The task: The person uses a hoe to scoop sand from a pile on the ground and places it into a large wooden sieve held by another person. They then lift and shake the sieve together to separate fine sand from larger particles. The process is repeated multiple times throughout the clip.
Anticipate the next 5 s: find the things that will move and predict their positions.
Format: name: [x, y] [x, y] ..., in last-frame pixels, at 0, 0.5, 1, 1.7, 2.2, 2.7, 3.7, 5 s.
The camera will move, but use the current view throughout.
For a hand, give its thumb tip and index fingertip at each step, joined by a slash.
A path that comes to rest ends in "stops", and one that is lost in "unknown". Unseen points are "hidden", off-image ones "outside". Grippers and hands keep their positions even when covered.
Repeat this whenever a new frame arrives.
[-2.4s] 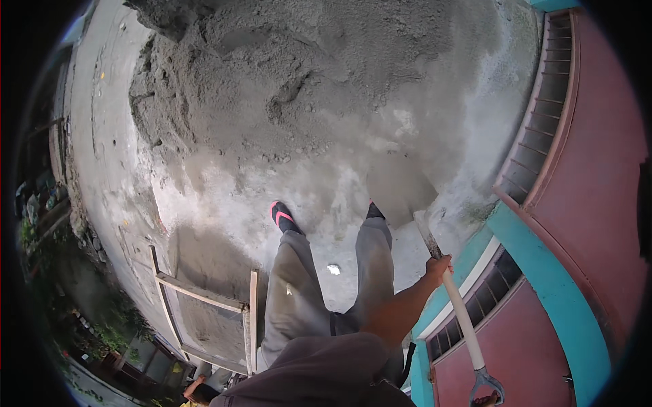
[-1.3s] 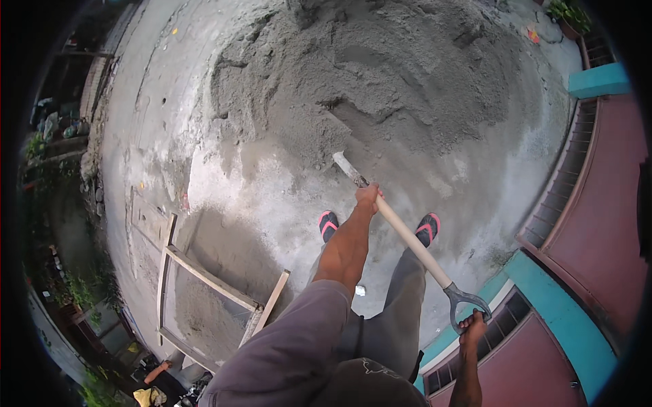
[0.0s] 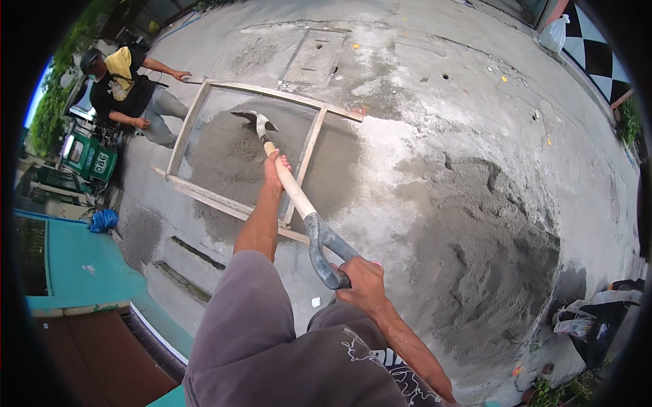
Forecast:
shovel with wooden shaft and D-grip: [288, 183] [495, 261] [575, 331] [546, 344] hidden hidden hidden hidden
left hand: [279, 149]/[281, 155] [453, 201]/[452, 203] [538, 305]/[532, 308] [345, 239]/[340, 233] [263, 109]/[260, 93] [342, 306]/[343, 305] [336, 218]/[338, 218] [335, 258]/[335, 261]
right hand: [344, 278]/[347, 270] [556, 349]/[579, 337] unknown

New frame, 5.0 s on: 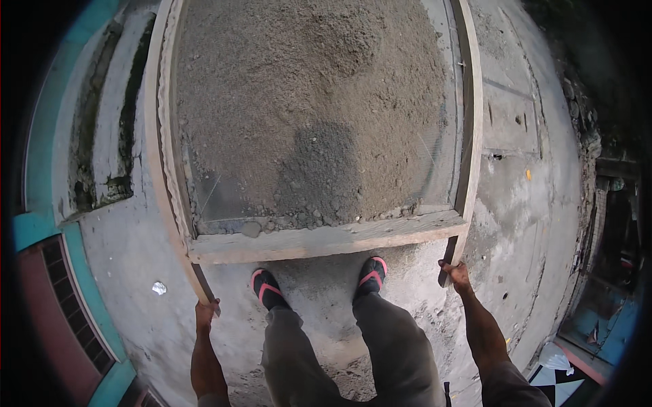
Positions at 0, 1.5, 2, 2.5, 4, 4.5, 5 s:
large wooden-framed mesh sieve: [318, 92] outside hidden outside outside outside outside
left hand: [215, 299]/[213, 298] [191, 398]/[191, 397] unknown
right hand: [441, 263]/[442, 260] [511, 330]/[509, 328] [620, 223]/[612, 224] [511, 333]/[508, 333] [571, 273]/[565, 271] [543, 295]/[538, 294] [540, 292]/[537, 292]

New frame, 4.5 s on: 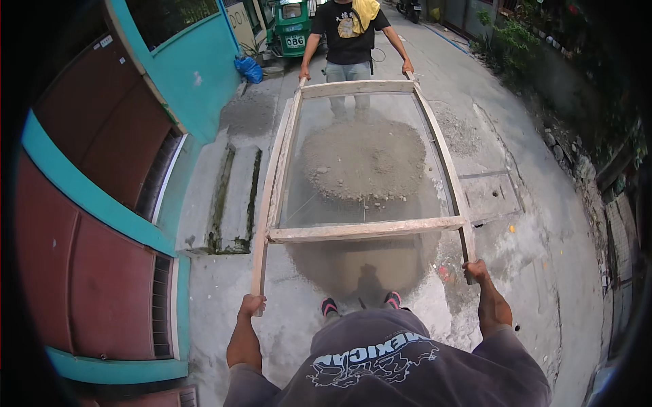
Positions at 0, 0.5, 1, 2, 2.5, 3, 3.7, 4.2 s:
large wooden-framed mesh sieve: [363, 155] [356, 152] [345, 136] [349, 119] [364, 169] [343, 117] [354, 144] [355, 160]
left hand: [263, 298]/[263, 300] [260, 303]/[260, 304] [256, 271]/[254, 273] [245, 250]/[244, 252] [276, 339]/[273, 338] [234, 242]/[232, 242] [264, 287]/[262, 289] [269, 316]/[266, 316]
right hand: [467, 265]/[467, 268] [466, 265]/[467, 268] [467, 234]/[468, 237] [468, 206]/[472, 211] [472, 300]/[474, 297] [467, 197]/[470, 202] [468, 249]/[471, 252] [468, 279]/[470, 278]

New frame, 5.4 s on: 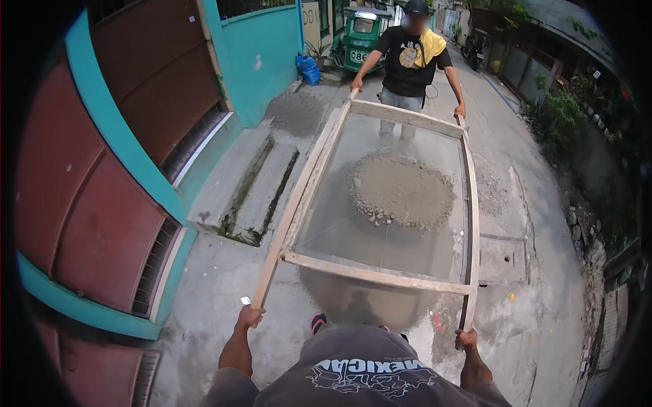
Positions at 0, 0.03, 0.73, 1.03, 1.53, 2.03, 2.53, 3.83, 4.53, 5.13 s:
large wooden-framed mesh sieve: [394, 185] [392, 181] [395, 200] [399, 180] [392, 200] [402, 163] [391, 200] [411, 168] [397, 203] [385, 155]
left hand: [263, 310]/[260, 312] [264, 300]/[261, 303] [258, 335]/[257, 335] [264, 277]/[261, 279] [254, 324]/[253, 325] [254, 248]/[251, 248] [257, 334]/[255, 333] [260, 268]/[254, 269] [263, 334]/[258, 332] [254, 247]/[247, 250]
right hand: [460, 333]/[463, 333] [460, 323]/[463, 323] [459, 349]/[464, 348] [475, 299]/[477, 301] [457, 343]/[461, 341] [477, 269]/[479, 273] [456, 348]/[463, 346] [466, 285]/[471, 287] [459, 349]/[468, 347] [470, 272]/[479, 275]

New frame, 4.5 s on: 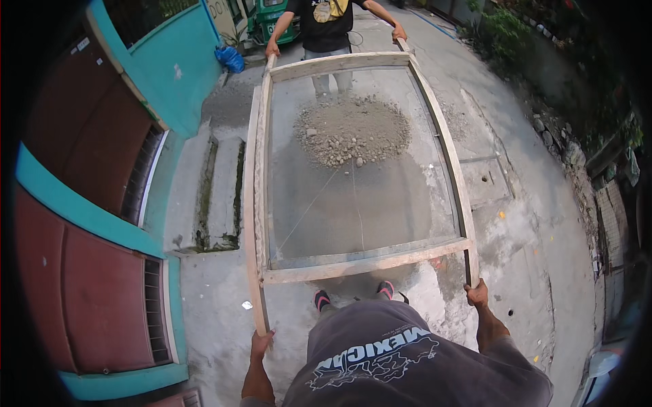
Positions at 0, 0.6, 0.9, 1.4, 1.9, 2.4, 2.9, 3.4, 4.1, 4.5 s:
large wooden-framed mesh sieve: [354, 158] [324, 114] [352, 153] [336, 96] [353, 153] [338, 93] [361, 160] [337, 98] [346, 130] [333, 116]
left hand: [272, 331]/[267, 331] [229, 251]/[224, 257] [268, 335]/[264, 333] [220, 220]/[218, 225] [271, 335]/[268, 334] [216, 218]/[214, 222] [278, 336]/[275, 335] [217, 226]/[213, 228] [261, 280]/[257, 281] [238, 263]/[231, 264]
right hand: [466, 285]/[475, 281] [452, 206]/[462, 206] [468, 288]/[471, 282] [462, 164]/[465, 169] [467, 281]/[471, 276] [460, 165]/[467, 172] [473, 285]/[480, 282] [457, 173]/[465, 176] [465, 230]/[473, 228] [454, 214]/[463, 213]

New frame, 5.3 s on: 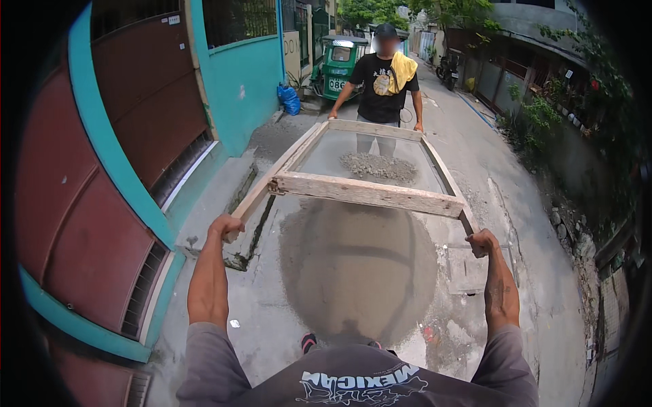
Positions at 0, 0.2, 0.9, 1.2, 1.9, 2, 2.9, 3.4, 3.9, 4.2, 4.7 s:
large wooden-framed mesh sieve: [372, 156] [365, 177] [374, 165] [361, 179] [358, 166] [354, 167] [334, 150] [306, 116] [320, 121] [339, 105] [278, 75]
left hand: [241, 235]/[234, 235] [242, 277]/[234, 277] [262, 261]/[254, 261] [255, 298]/[247, 297] [258, 262]/[252, 262] [254, 252]/[248, 252] [245, 221]/[243, 221] [209, 163]/[206, 163] [239, 171]/[239, 173] [263, 181]/[263, 187] [215, 120]/[214, 122]
right hand: [466, 244]/[471, 249] [450, 286]/[459, 286] [470, 254]/[477, 257] [454, 285]/[465, 282] [463, 260]/[468, 264] [459, 262]/[465, 266] [421, 259]/[427, 264] [337, 214]/[343, 219] [335, 193]/[344, 197] [380, 118]/[396, 115] [297, 113]/[307, 115]

